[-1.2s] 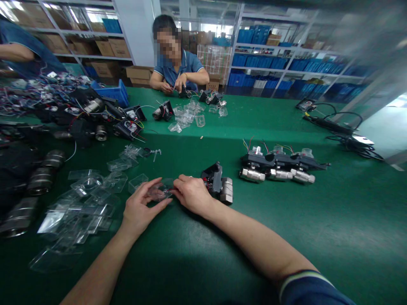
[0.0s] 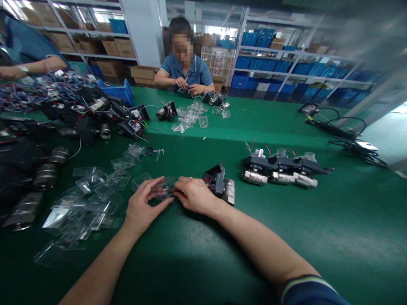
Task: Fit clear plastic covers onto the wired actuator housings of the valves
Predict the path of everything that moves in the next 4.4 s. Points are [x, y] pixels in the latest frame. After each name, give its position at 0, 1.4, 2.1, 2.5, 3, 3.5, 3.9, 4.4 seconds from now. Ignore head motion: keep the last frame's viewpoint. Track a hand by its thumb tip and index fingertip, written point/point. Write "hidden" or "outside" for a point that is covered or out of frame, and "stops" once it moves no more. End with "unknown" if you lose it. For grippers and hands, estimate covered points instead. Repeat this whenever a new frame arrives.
right hand: [175, 193]/[176, 194] [177, 192]/[177, 191] [180, 188]/[178, 188] [180, 188]/[178, 189] [183, 189]/[182, 189] [180, 188]/[179, 188] [182, 192]/[178, 191] [184, 187]/[183, 186]

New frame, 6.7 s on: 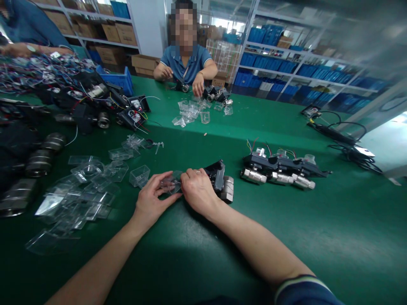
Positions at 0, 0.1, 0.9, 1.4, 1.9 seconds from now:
left hand: [180, 193]/[173, 174] [180, 193]/[173, 174] [180, 192]/[173, 175] [182, 193]/[176, 175] [171, 179]/[171, 169]
right hand: [183, 182]/[183, 182] [183, 182]/[183, 182] [182, 180]/[182, 182] [187, 182]/[186, 182] [189, 187]/[179, 171]

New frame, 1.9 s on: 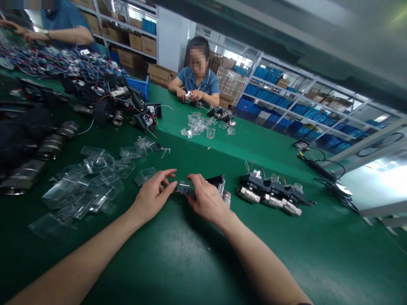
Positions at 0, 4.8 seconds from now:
left hand: [178, 184]/[179, 175] [164, 187]/[170, 180]
right hand: [192, 194]/[186, 178] [197, 153]/[186, 147]

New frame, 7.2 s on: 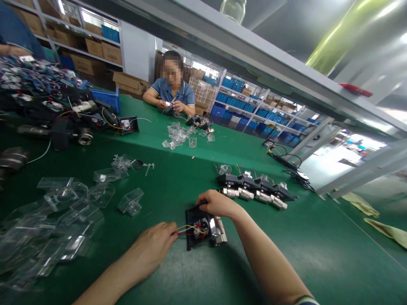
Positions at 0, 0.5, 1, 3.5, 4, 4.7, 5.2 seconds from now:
valve with black wired actuator housing: [205, 228] [195, 227] [204, 220] [211, 211] stops
left hand: [176, 231]/[176, 240] [165, 228]/[162, 239] [165, 229]/[162, 242] [162, 223]/[167, 214] [161, 223]/[163, 222] [164, 217]/[163, 225] [163, 209]/[161, 224]
right hand: [202, 207]/[195, 207] [189, 225]/[191, 227] [184, 234]/[183, 235] unknown

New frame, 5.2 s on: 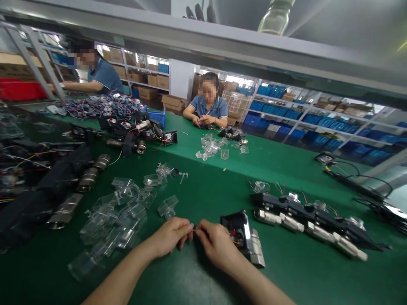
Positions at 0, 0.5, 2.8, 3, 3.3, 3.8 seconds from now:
left hand: [193, 222]/[191, 238] [196, 226]/[197, 232] unknown

